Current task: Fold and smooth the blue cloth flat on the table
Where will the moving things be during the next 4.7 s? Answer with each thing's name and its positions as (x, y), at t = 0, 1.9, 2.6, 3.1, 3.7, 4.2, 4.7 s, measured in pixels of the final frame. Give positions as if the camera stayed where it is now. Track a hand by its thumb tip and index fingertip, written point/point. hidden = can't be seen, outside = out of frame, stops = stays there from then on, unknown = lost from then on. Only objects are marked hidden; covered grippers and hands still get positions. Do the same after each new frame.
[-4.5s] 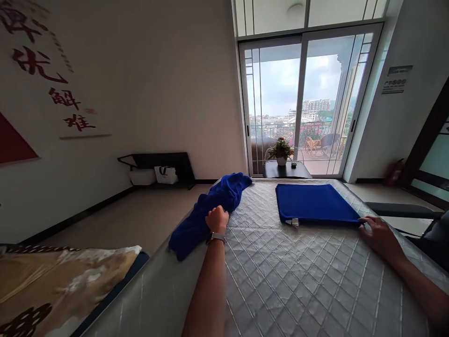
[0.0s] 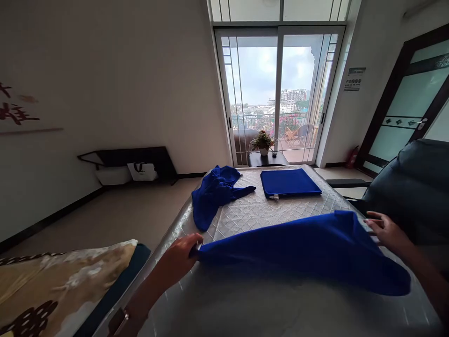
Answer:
blue cloth with white tag: (309, 249) (273, 243) (271, 250) (275, 251) (279, 253) (276, 258) (271, 258)
left hand: (194, 254)/(203, 248) (155, 209)/(160, 207) (175, 289)/(180, 286) (162, 279)/(166, 282) (206, 207)/(205, 207) (200, 223)/(200, 223) (198, 221)/(198, 218)

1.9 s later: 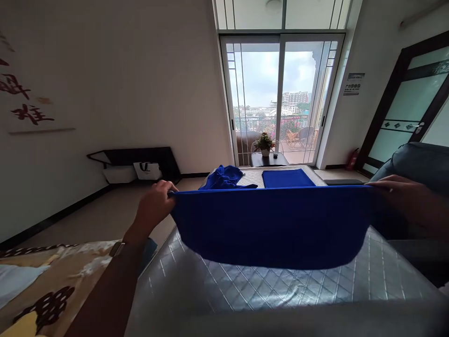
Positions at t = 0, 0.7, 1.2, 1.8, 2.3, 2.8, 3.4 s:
blue cloth with white tag: (272, 225) (270, 234) (274, 237) (278, 239) (274, 243) (270, 243) (273, 245)
left hand: (173, 197)/(176, 196) (187, 267)/(192, 265) (176, 259)/(179, 262) (211, 202)/(210, 201) (207, 215)/(206, 216) (204, 213)/(205, 211) (219, 224)/(219, 213)

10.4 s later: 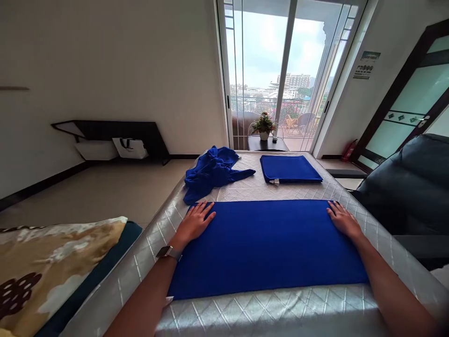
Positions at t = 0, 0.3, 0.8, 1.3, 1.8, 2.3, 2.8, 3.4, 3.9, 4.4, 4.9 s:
left hand: (215, 213)/(213, 203) (214, 214)/(211, 203) (213, 214)/(211, 203) (213, 213)/(212, 203) (213, 212)/(211, 202) (220, 238)/(225, 221) (203, 266)/(206, 241) (204, 266)/(206, 242) (203, 266)/(206, 242) (204, 265)/(206, 241) (206, 224)/(206, 213)
right hand: (329, 209)/(329, 202) (328, 208)/(330, 202) (202, 252)/(212, 227) (281, 232)/(285, 217) (335, 225)/(340, 215) (336, 225)/(340, 215) (336, 226)/(340, 215) (263, 246)/(265, 226) (281, 254)/(283, 232) (348, 245)/(346, 229) (347, 246)/(346, 229)

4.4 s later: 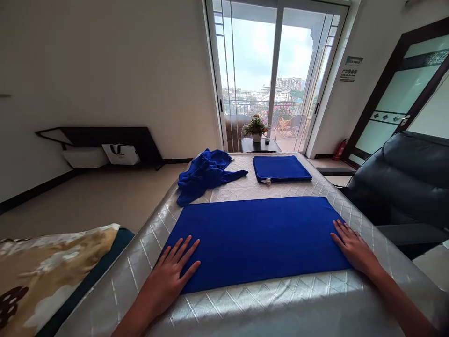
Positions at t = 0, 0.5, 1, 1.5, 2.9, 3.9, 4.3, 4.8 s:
left hand: (197, 264)/(199, 241) (199, 224)/(199, 214) (202, 211)/(200, 204) stops
right hand: (334, 237)/(333, 222) (333, 238)/(333, 222) (335, 239)/(334, 224) (252, 215)/(255, 203) (313, 204)/(315, 197) (315, 204)/(317, 197) (249, 215)/(248, 205) (232, 218)/(235, 206)

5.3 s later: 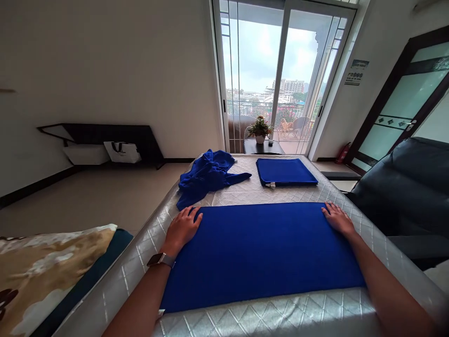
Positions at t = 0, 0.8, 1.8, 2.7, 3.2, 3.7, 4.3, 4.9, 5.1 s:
right hand: (324, 209)/(326, 202) (325, 209)/(328, 202) (230, 226)/(234, 212) (279, 212)/(281, 203) (319, 209)/(324, 202) (323, 209)/(328, 203) (320, 207)/(323, 199) (217, 223)/(222, 210) unknown

